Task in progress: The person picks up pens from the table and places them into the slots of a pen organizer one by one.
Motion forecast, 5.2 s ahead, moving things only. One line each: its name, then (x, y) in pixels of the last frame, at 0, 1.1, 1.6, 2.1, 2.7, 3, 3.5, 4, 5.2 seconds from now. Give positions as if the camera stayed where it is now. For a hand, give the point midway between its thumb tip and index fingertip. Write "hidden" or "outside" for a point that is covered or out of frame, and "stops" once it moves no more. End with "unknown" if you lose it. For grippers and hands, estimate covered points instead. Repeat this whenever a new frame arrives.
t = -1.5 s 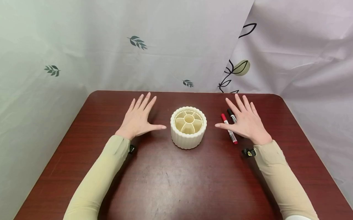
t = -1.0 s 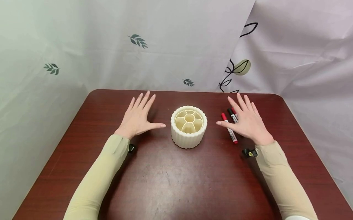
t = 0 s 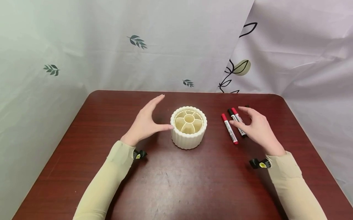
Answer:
red-capped marker: (229, 129) (229, 127) (228, 122) (230, 117) (227, 101) (226, 99) (209, 106) (201, 112) (200, 110)
left hand: (166, 111) (183, 122) (183, 122) (183, 122) (183, 122) (183, 122) (182, 122) (182, 122) (173, 126)
right hand: (235, 115) (230, 134) (234, 127) (237, 114) (235, 96) (231, 91) (210, 97) (197, 108) (228, 107)

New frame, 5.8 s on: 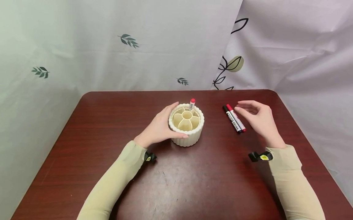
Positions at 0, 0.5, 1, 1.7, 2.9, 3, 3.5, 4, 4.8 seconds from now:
black-capped marker: (232, 119) (232, 119) (232, 119) (227, 120) (223, 114) (224, 113) (225, 110) (225, 101) (216, 103)
right hand: (236, 106) (236, 115) (236, 123) (232, 128) (231, 121) (232, 119) (237, 110) (242, 98) (228, 92)

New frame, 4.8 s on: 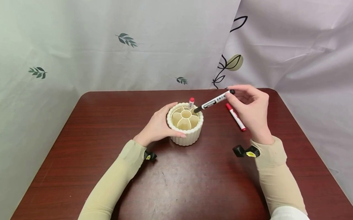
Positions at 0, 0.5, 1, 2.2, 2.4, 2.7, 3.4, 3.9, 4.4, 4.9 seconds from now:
black-capped marker: (215, 101) (207, 105) (200, 108) (197, 105) stops
left hand: (179, 119) (179, 119) (179, 118) (171, 124) (172, 123) (178, 119) (184, 119) stops
right hand: (227, 90) (212, 94) (201, 101) (211, 109) (215, 111) (220, 110) (239, 102) (245, 104) (242, 111) (242, 119)

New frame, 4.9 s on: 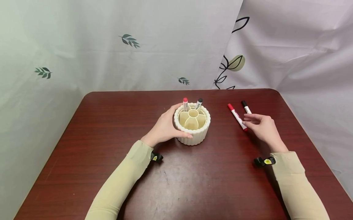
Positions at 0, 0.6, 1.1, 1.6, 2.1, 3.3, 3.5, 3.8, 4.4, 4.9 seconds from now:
red-capped marker: (238, 117) (236, 117) (234, 117) (235, 115) (235, 112) (230, 99) (227, 97) (220, 97) (210, 104) (205, 107)
right hand: (244, 119) (241, 124) (238, 126) (240, 123) (243, 115) (243, 90) (238, 87) (230, 85) (212, 94) (204, 102)

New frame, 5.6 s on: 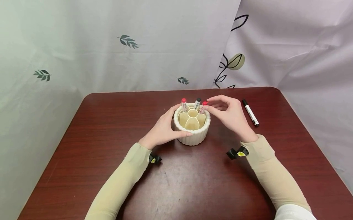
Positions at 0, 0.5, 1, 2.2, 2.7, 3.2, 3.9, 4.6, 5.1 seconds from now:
red-capped marker: (203, 108) (197, 102) stops
black-capped marker: (251, 113) (251, 113) (251, 113) (251, 113) (251, 113) (251, 113) (248, 112) (249, 108) (251, 104)
left hand: (185, 118) (178, 123) (179, 121) (189, 118) stops
right hand: (205, 104) (222, 104) (235, 104) (253, 103) (257, 103) (254, 113) (252, 118) (254, 114) (257, 109)

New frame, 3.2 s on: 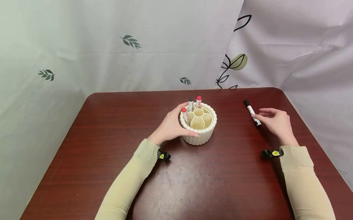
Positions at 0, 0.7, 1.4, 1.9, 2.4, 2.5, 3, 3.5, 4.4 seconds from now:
black-capped marker: (253, 113) (252, 113) (252, 109) (254, 105) (248, 102) (246, 102) (246, 100) (242, 102) (229, 99)
right hand: (256, 113) (254, 119) (257, 114) (260, 109) (256, 106) (256, 105) (255, 104) (253, 99) (239, 91)

